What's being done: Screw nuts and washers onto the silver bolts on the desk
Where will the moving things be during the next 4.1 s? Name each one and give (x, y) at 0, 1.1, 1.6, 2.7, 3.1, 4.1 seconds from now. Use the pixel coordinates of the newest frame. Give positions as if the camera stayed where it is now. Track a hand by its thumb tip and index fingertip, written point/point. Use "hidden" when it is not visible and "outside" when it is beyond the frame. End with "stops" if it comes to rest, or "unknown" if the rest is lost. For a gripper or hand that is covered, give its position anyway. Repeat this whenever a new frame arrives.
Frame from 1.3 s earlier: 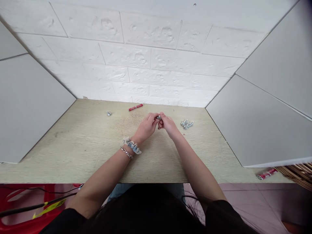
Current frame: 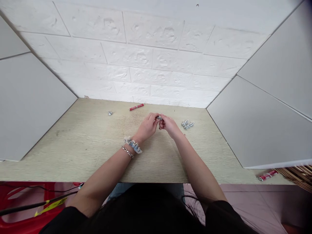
right hand: (159, 113)/(160, 122) (166, 109)/(161, 119) (160, 117)/(159, 116) (162, 112)/(162, 122) (159, 115)/(160, 117) (160, 112)/(160, 118)

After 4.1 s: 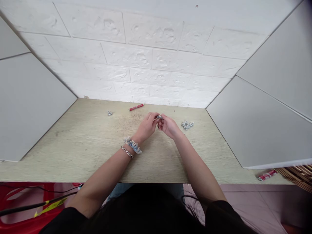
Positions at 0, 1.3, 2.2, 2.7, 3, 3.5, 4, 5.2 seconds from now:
silver bolt: (160, 118) hidden (154, 116) stops
left hand: (157, 120)/(160, 116) (157, 116)/(157, 117) (163, 125)/(166, 125) (161, 122)/(163, 122) (159, 119)/(160, 117) (156, 114)/(158, 116) (154, 113)/(157, 118) (159, 119)/(159, 120)
right hand: (160, 112)/(160, 119) (160, 118)/(156, 117) (163, 111)/(160, 120) (160, 113)/(161, 121) (160, 113)/(158, 115) (160, 116)/(157, 113) (158, 118)/(154, 116) (160, 118)/(157, 116)

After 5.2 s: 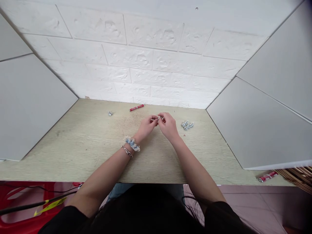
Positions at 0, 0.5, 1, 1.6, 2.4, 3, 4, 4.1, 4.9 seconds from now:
flat silver washer: hidden hidden hidden (154, 120) (155, 120) hidden (161, 127) stops
left hand: (159, 120)/(160, 120) (150, 113)/(150, 113) (148, 112)/(150, 113) (157, 115)/(156, 120) (157, 116)/(158, 120) (154, 117)/(155, 119) (154, 123)/(154, 123) (153, 123)/(153, 123) (151, 116)/(152, 116)
right hand: (160, 119)/(157, 116) (156, 127)/(155, 128) (154, 125)/(154, 122) (155, 119)/(153, 117) (155, 120)/(154, 120) (159, 127)/(158, 127) (162, 123)/(161, 123) (169, 119)/(168, 119) (185, 123)/(185, 124)

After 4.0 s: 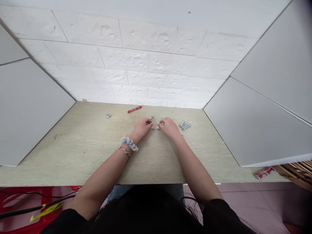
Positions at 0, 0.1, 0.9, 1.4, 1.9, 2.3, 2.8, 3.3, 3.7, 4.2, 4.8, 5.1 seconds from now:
silver bolt with nut and washer: hidden hidden (181, 125) (161, 117) (158, 118) stops
left hand: (152, 124)/(152, 124) (151, 124)/(151, 124) (149, 117)/(150, 117) (159, 122)/(158, 115) (157, 121)/(157, 116) (157, 122)/(159, 117) (157, 120)/(159, 118) (156, 120)/(159, 117) stops
right hand: (159, 124)/(159, 124) (167, 119)/(166, 120) (182, 123)/(183, 124) (163, 114)/(163, 117) (160, 114)/(160, 118) (159, 114)/(159, 125) (158, 115)/(158, 123) (158, 116)/(156, 121) (156, 118)/(156, 117) (157, 119)/(156, 116) (160, 115)/(160, 115) (157, 115)/(156, 120)

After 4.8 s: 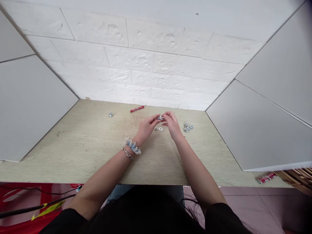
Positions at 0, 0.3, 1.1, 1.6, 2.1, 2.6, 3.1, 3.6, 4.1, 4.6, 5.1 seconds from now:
right hand: (163, 116)/(163, 116) (161, 116)/(159, 121) (160, 117)/(160, 118) (162, 115)/(160, 123) (163, 114)/(160, 121) (164, 118)/(165, 115) (161, 115)/(160, 120) (160, 116)/(160, 120) (160, 116)/(159, 121) (162, 114)/(161, 125) (161, 114)/(161, 124)

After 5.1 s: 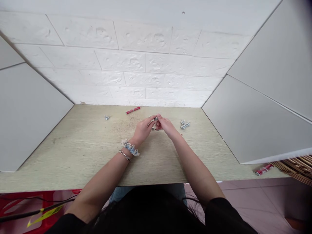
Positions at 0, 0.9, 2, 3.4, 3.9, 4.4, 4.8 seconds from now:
left hand: (155, 122)/(157, 116) (155, 121)/(157, 116) (154, 122)/(157, 117) (156, 123)/(158, 118) (156, 123)/(158, 118) (155, 127)/(161, 121) (154, 122)/(156, 117)
right hand: (157, 114)/(158, 124) (158, 115)/(156, 117) (158, 116)/(157, 117) (157, 115)/(160, 124) (159, 118)/(159, 117) (159, 112)/(157, 126) (156, 114)/(156, 121)

